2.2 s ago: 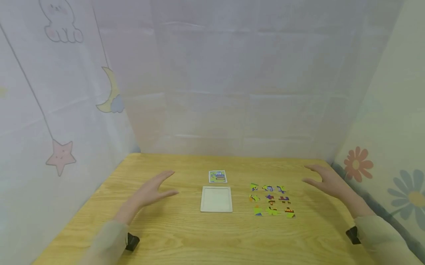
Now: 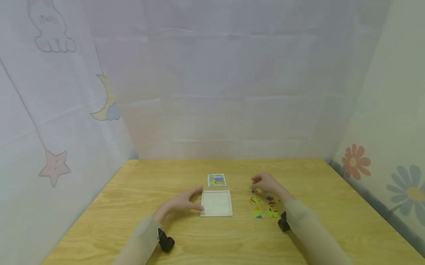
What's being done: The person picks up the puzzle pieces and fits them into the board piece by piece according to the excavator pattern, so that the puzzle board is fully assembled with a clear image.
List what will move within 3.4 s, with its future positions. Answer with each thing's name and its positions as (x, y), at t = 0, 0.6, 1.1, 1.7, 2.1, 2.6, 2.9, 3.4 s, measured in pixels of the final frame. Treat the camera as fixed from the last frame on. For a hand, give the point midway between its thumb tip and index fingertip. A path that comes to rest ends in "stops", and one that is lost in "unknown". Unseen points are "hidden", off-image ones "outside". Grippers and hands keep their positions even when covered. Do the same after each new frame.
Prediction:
green corner puzzle piece with dark blue mark: (254, 191) (254, 189) (254, 186) (251, 184) (248, 181) (240, 182) (235, 182) (228, 186)
right hand: (246, 183) (248, 187) (248, 187) (246, 179) (244, 178) (236, 178) (231, 178) (225, 182)

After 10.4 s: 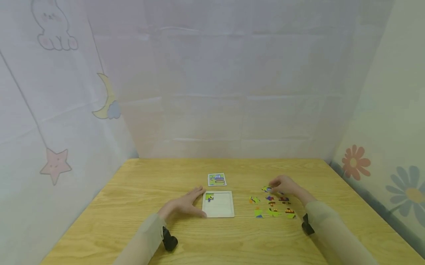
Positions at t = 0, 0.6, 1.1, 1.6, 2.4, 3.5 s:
puzzle piece with blue excavator cab: (268, 189) (267, 188) (265, 183) (259, 181) (243, 182) (219, 191)
right hand: (264, 188) (264, 187) (262, 180) (258, 179) (241, 178) (216, 187)

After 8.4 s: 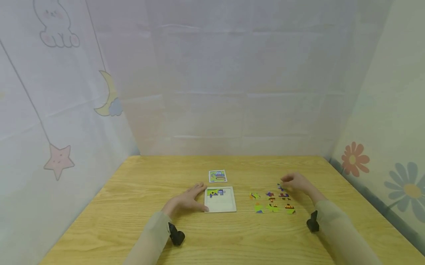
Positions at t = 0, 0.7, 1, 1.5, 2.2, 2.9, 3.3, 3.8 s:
green corner puzzle piece with purple stripe: (282, 187) (281, 186) (280, 185) (271, 178) (255, 179) (245, 179) (239, 180) (233, 185)
right hand: (276, 182) (276, 186) (276, 182) (268, 176) (252, 176) (242, 176) (236, 178) (230, 182)

